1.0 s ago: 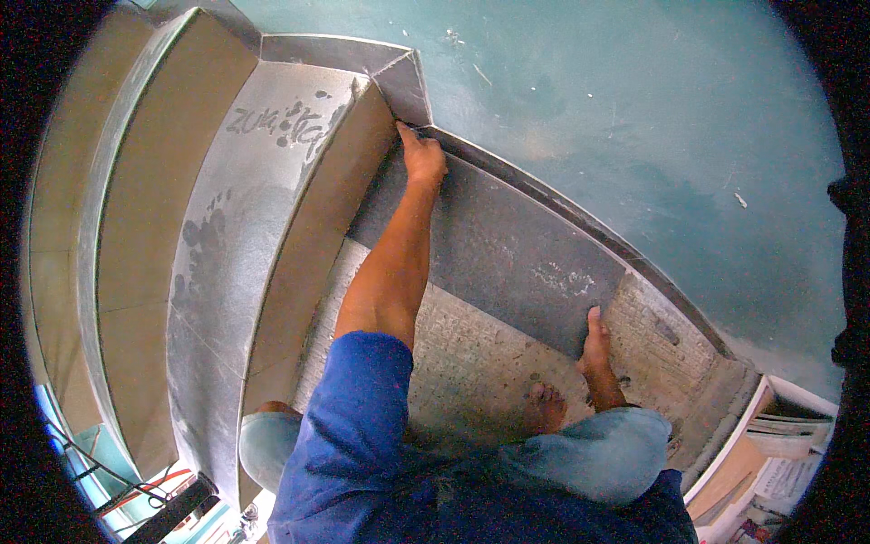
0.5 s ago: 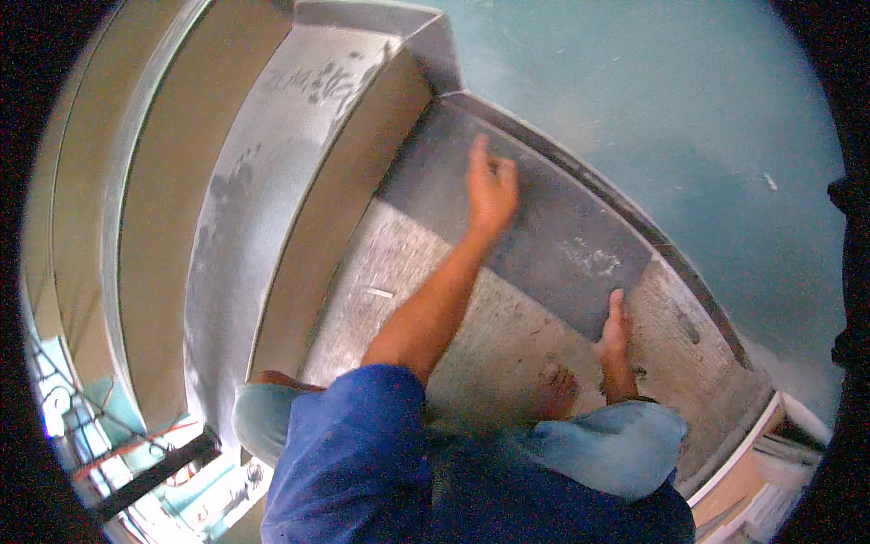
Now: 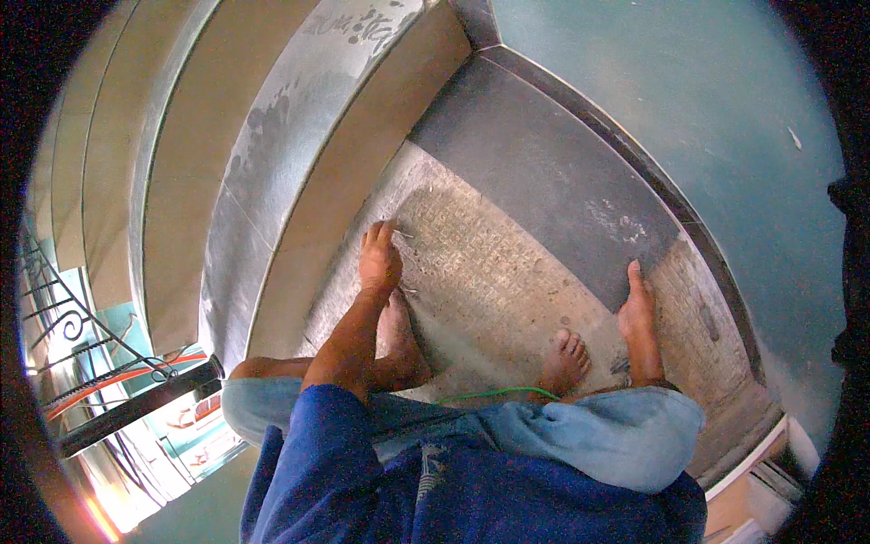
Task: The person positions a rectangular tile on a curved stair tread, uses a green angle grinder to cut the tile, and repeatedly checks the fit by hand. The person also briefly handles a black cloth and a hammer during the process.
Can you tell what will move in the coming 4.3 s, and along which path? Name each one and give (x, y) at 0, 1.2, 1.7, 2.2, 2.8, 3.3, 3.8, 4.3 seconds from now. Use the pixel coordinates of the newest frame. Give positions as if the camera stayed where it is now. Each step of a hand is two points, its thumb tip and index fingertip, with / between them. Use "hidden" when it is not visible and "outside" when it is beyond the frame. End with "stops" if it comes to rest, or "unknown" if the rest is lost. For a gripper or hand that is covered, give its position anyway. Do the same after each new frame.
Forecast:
small metal nail: (402, 233) hidden (403, 150) (425, 132) (417, 135) hidden hidden hidden
metal claw hammer: hidden (644, 367) (644, 367) (644, 367) (644, 367) (644, 367) (644, 367) (639, 395)
left hand: (391, 243)/(392, 224) (400, 216)/(399, 198) (420, 160)/(415, 151) (427, 143)/(430, 143) (430, 137)/(436, 134) (419, 141)/(427, 136) (413, 133)/(412, 136) (398, 129)/(395, 132)
right hand: (637, 263)/(626, 265) (618, 296)/(608, 304) (619, 300)/(611, 310) (624, 304)/(614, 312) (625, 306)/(615, 316) (619, 305)/(607, 315) (609, 370)/(610, 372) (587, 411)/(593, 417)

